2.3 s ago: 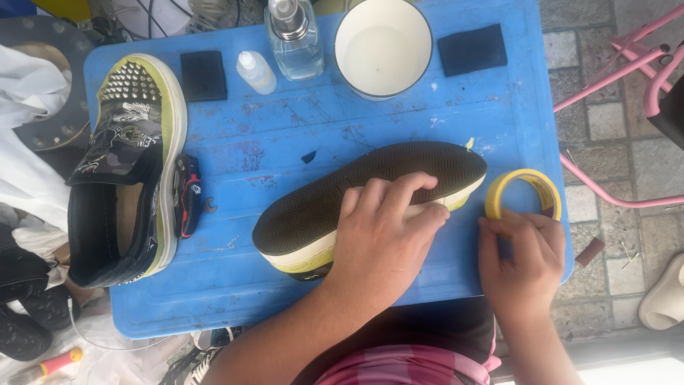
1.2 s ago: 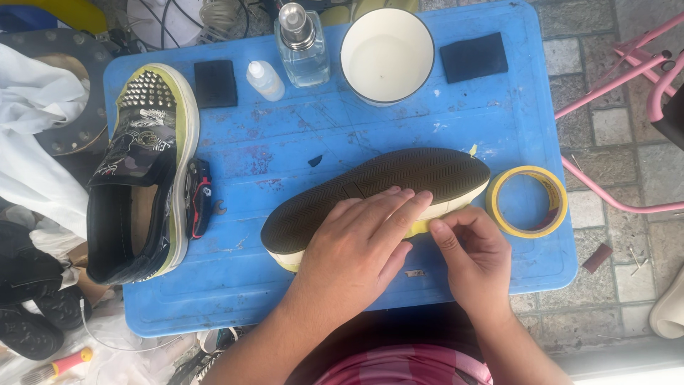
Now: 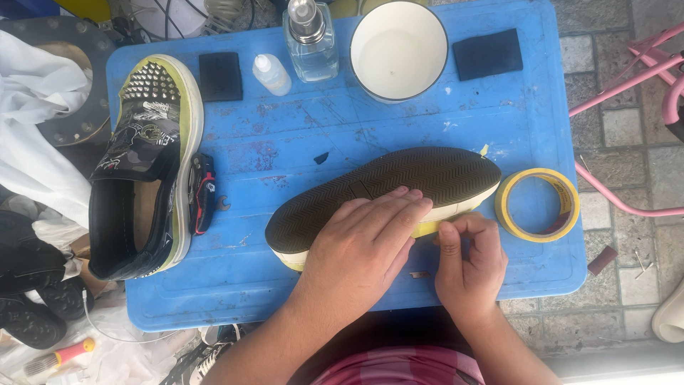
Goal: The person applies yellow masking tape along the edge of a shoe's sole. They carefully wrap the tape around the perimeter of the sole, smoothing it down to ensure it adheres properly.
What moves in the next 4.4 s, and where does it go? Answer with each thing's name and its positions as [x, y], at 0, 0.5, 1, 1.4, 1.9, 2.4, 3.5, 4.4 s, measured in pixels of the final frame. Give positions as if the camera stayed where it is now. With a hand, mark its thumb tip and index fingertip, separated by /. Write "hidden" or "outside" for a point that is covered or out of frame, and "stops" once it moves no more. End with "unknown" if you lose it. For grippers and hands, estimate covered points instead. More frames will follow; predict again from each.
left hand: [409, 239]/[422, 199] [412, 238]/[423, 199] [407, 247]/[421, 200] [410, 244]/[423, 201] [405, 233]/[419, 199] [407, 233]/[420, 200] [404, 234]/[420, 194] [380, 230]/[392, 188]
right hand: [444, 224]/[455, 230] [443, 223]/[453, 230] [447, 232]/[456, 236] [448, 226]/[458, 231] [447, 224]/[457, 230] [448, 224]/[459, 230] [439, 221]/[450, 226] [433, 253]/[444, 242]

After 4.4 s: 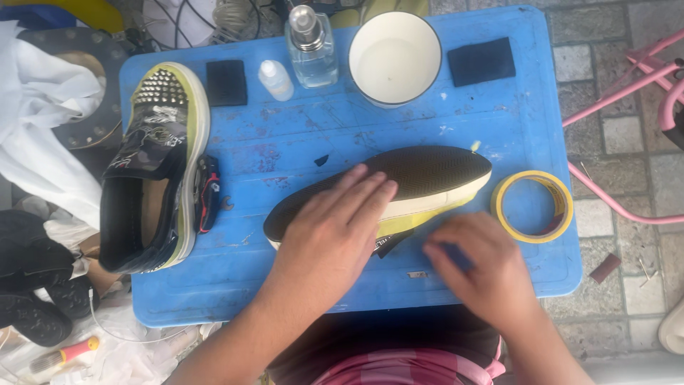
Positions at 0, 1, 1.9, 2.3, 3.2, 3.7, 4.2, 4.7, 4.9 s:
sneaker with dark sole and yellow-taped edge: [376, 205] [345, 221] [346, 228] [349, 214] [347, 215] [344, 220] [351, 224] stops
small metal razor blade: [417, 275] [437, 249] [432, 225] [431, 230] [430, 223] [392, 231] [408, 235] [396, 234] [393, 236]
left hand: [375, 226]/[386, 185] [355, 258]/[367, 180] [392, 227]/[388, 190] [376, 205]/[371, 167] [362, 216]/[369, 166] [375, 235]/[373, 177] [387, 243]/[388, 187] [384, 239]/[386, 185] [384, 238]/[384, 185]
right hand: [429, 250]/[439, 239] [442, 264]/[447, 256] [448, 221]/[451, 210] [440, 239]/[447, 231] [437, 229]/[446, 218] [407, 238]/[410, 222] [423, 243]/[433, 233] [406, 242]/[410, 228] [403, 247]/[402, 229]

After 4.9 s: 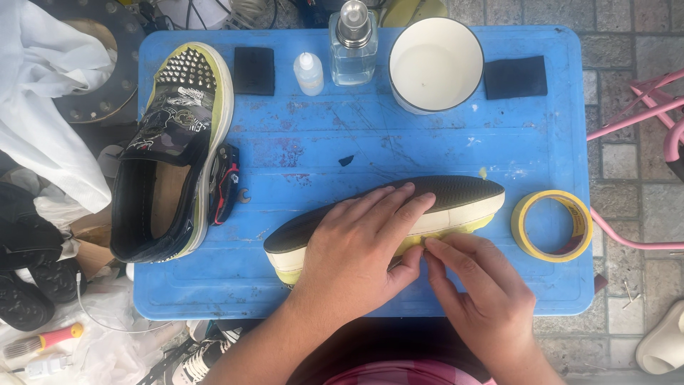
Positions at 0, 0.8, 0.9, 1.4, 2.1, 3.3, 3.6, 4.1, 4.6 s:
sneaker with dark sole and yellow-taped edge: [382, 228] [377, 228] [377, 228] [379, 227] [378, 224] [374, 226] [374, 226] [371, 224] [361, 226]
small metal razor blade: [423, 245] [422, 240] [423, 240] [429, 238] [457, 239] hidden hidden [444, 222] [407, 222]
left hand: [414, 245]/[424, 193] [411, 247]/[420, 194] [412, 247]/[421, 194] [413, 248]/[423, 194] [408, 245]/[417, 184] [409, 274]/[414, 184] [408, 272]/[414, 181] [392, 270]/[406, 178] [375, 266]/[395, 171]
right hand: [430, 256]/[434, 239] [438, 254]/[433, 238] [440, 255]/[435, 238] [438, 249]/[437, 238] [464, 248]/[469, 228] [433, 243]/[429, 233] [432, 243]/[432, 229] [458, 226]/[460, 215] [419, 234]/[419, 220]

